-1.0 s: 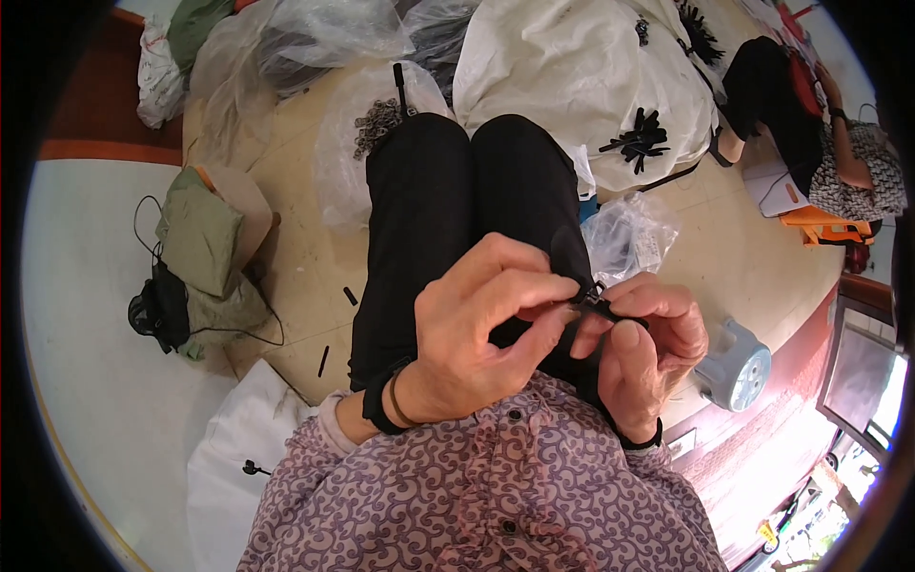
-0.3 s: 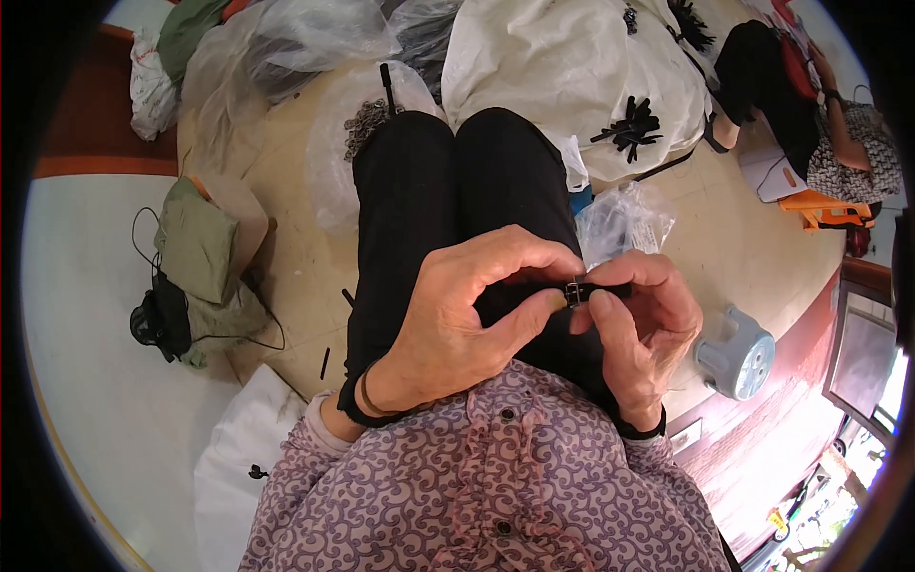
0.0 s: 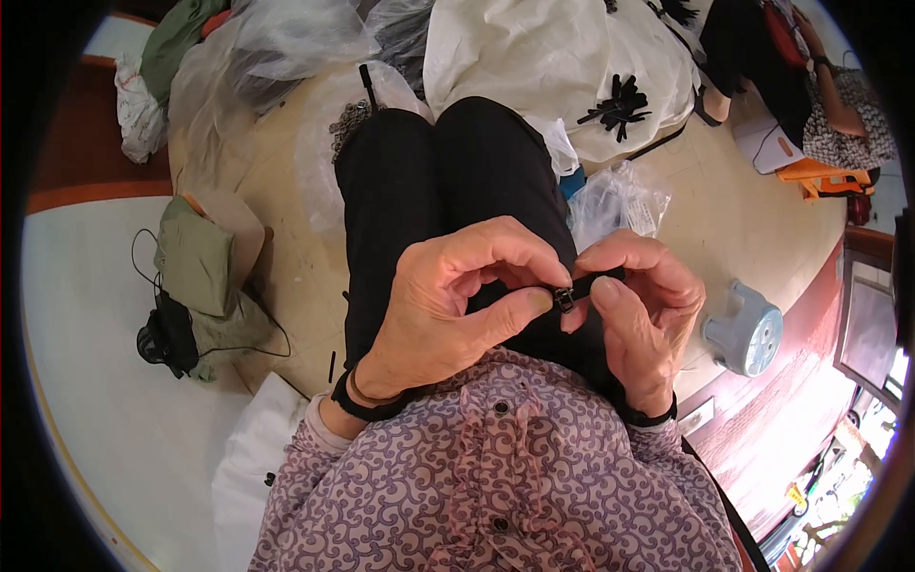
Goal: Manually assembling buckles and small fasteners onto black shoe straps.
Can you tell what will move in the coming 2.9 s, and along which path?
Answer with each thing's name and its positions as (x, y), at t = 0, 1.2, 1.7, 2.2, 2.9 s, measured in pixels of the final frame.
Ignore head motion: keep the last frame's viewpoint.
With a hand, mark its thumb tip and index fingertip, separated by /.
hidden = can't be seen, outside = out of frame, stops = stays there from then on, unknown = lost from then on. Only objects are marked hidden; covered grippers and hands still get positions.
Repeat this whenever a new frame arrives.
black shoe strap with metal buckle: (566, 296) (654, 335) (679, 395) (646, 390) (590, 324)
left hand: (540, 306)/(554, 276) (613, 357)/(632, 349) (653, 402)/(661, 392) (657, 367)/(636, 344) (607, 287)/(586, 297)
right hand: (594, 288)/(591, 261) (691, 309)/(692, 274) (710, 354)/(752, 292) (666, 369)/(698, 333) (589, 347)/(611, 324)

